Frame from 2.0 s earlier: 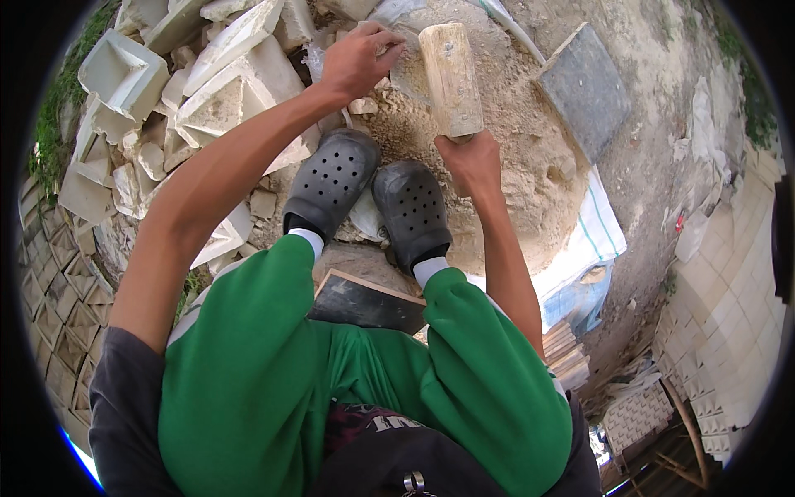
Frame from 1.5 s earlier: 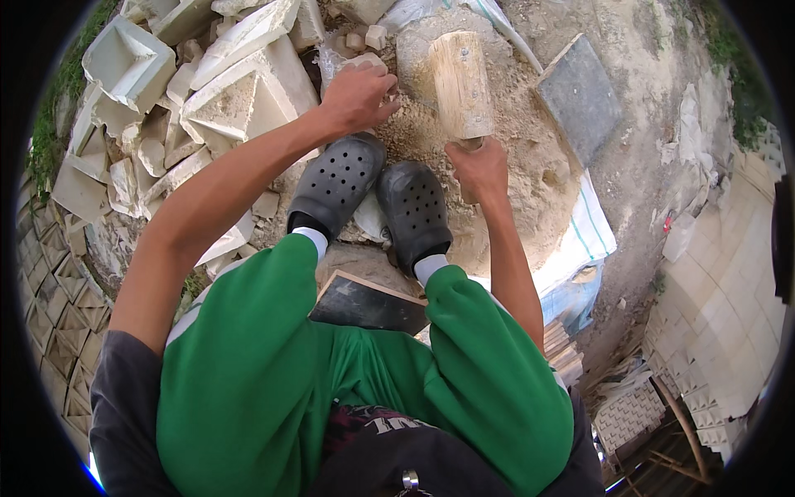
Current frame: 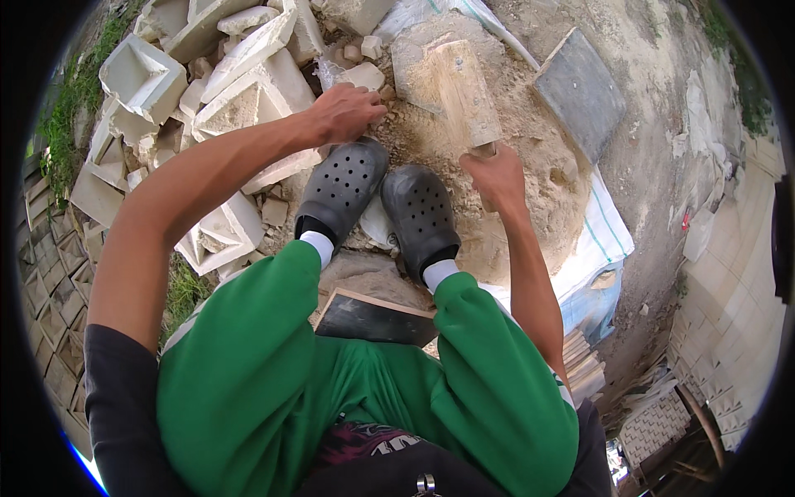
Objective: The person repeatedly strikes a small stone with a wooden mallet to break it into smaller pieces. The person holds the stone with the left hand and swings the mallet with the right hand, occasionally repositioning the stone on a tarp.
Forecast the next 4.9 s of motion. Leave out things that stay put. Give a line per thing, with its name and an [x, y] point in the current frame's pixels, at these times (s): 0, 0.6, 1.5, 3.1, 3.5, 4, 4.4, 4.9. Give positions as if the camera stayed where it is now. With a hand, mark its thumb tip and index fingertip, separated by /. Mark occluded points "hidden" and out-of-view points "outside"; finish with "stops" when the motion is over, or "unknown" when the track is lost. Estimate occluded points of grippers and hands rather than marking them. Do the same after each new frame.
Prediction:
wooden mallet: [466, 103] [492, 101] [476, 108] [480, 83] [476, 78] [467, 77] [465, 85] [457, 89]
small beige stone: hidden [408, 66] [431, 70] [435, 69] [431, 66] [429, 65] [427, 65] [425, 70]
left hand: [363, 120]/[375, 113] [407, 77]/[407, 55] [422, 82]/[417, 63] [433, 76]/[425, 67] [433, 72]/[425, 61] [431, 71]/[422, 61] [430, 70]/[422, 60] [425, 82]/[424, 61]
right hand: [463, 157]/[471, 157] [477, 156]/[484, 160] [451, 146]/[456, 151] [459, 129]/[463, 139] [460, 130]/[465, 136] [456, 124]/[459, 133] [450, 132]/[453, 140] [445, 136]/[453, 143]

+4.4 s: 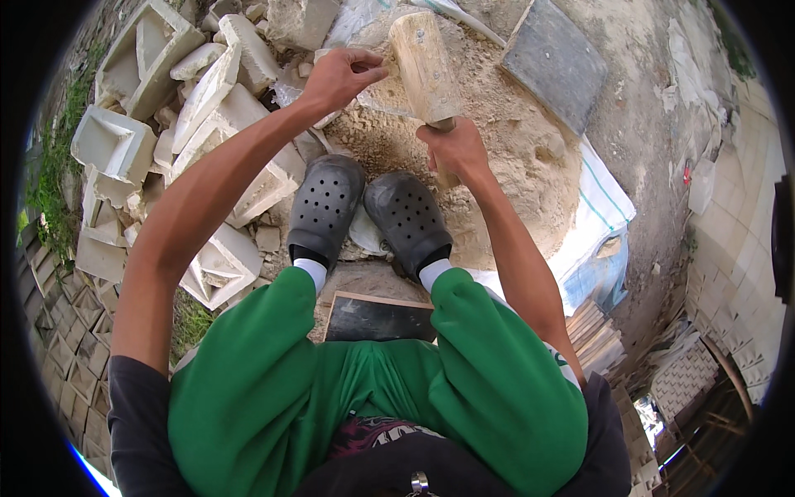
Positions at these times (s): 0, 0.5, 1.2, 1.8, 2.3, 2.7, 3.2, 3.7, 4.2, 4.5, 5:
wooden mallet: [426, 78] [418, 85] [452, 73] [457, 88] [442, 85] [479, 75] [456, 86] [446, 95] [414, 99] [426, 95] [412, 103]
small beige stone: [383, 66] [381, 73] [366, 72] [370, 71] [369, 72] [369, 73] [371, 72] [366, 70] [357, 96] [357, 101] [343, 103]
left hand: [386, 72]/[378, 61] [383, 85]/[379, 62] [373, 83]/[371, 59] [375, 82]/[374, 57] [375, 83]/[374, 58] [373, 82]/[373, 58] [375, 82]/[374, 57] [373, 80]/[371, 56] [361, 107]/[362, 79] [358, 115]/[358, 88] [344, 116]/[342, 92]
right hand: [418, 132]/[424, 137] [414, 136]/[425, 141] [422, 130]/[431, 127] [417, 133]/[428, 129] [425, 132]/[432, 136] [435, 131]/[443, 130] [429, 132]/[438, 128] [426, 145]/[435, 141] [418, 148]/[429, 141] [419, 153]/[432, 139] [412, 161]/[425, 146]

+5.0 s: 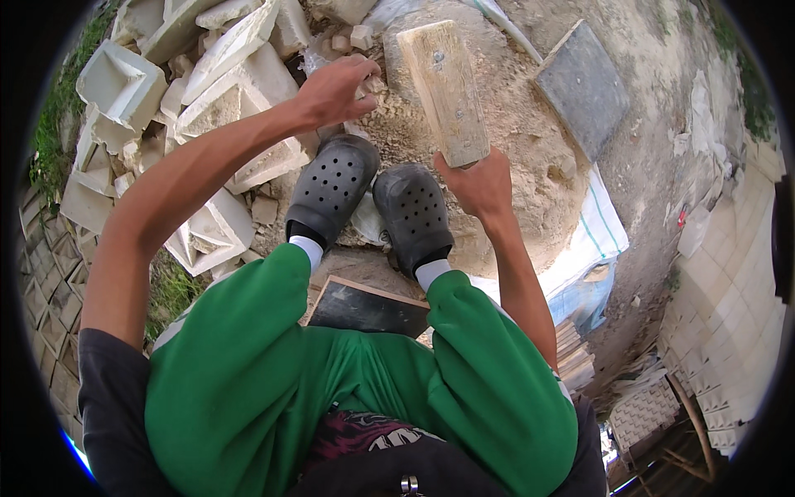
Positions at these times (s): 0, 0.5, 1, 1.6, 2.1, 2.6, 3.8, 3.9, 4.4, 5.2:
wooden mallet: [445, 99] [486, 124] [527, 144] [533, 151] [521, 146] [523, 143] [505, 141] [505, 143] [525, 152] [521, 158]
left hand: [371, 98]/[374, 73] [383, 73]/[387, 30] [474, 133]/[467, 84] [463, 79]/[444, 35] [458, 120]/[443, 71] [462, 121]/[455, 78] [445, 99]/[437, 53] [446, 92]/[436, 42] [480, 113]/[484, 77] [479, 109]/[473, 67]
right hand: [435, 157]/[447, 144] [458, 172]/[462, 182] [491, 180]/[486, 191] [499, 189]/[494, 196] [489, 188]/[483, 200] [490, 185]/[484, 197] [478, 188]/[476, 195] [477, 191]/[474, 197] [493, 192]/[486, 200] [491, 198]/[485, 208]

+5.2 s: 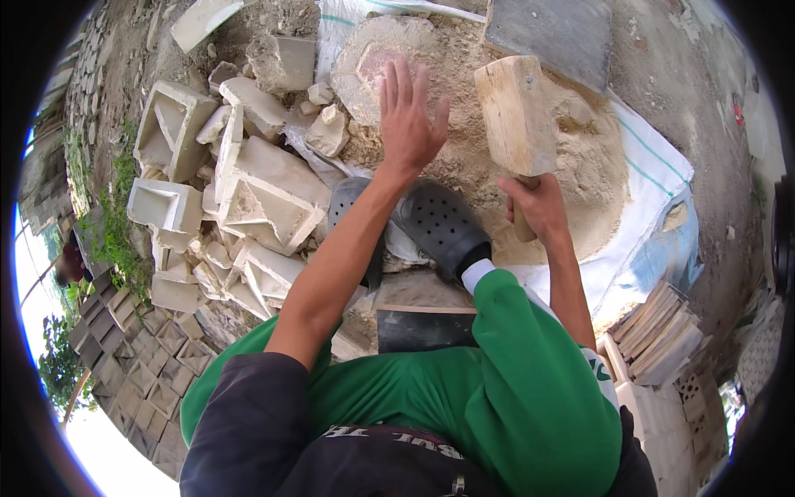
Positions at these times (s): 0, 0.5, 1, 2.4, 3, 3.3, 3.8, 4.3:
wooden mallet: [515, 125] [529, 129] [534, 139] [546, 135] [515, 133] [501, 136] [496, 137] [464, 126]
left hand: [448, 101]/[420, 66] [429, 72]/[397, 42] [443, 111]/[393, 89] [487, 139]/[464, 107] [343, 118]/[341, 107] [355, 136]/[348, 122] [342, 142]/[335, 127] [352, 83]/[353, 69]
right hand: [501, 181]/[505, 193] [513, 183]/[519, 193] [516, 187]/[521, 194] [524, 183]/[529, 186] [501, 186]/[505, 191] [494, 189]/[498, 195] [491, 193]/[496, 198] [462, 183]/[469, 190]

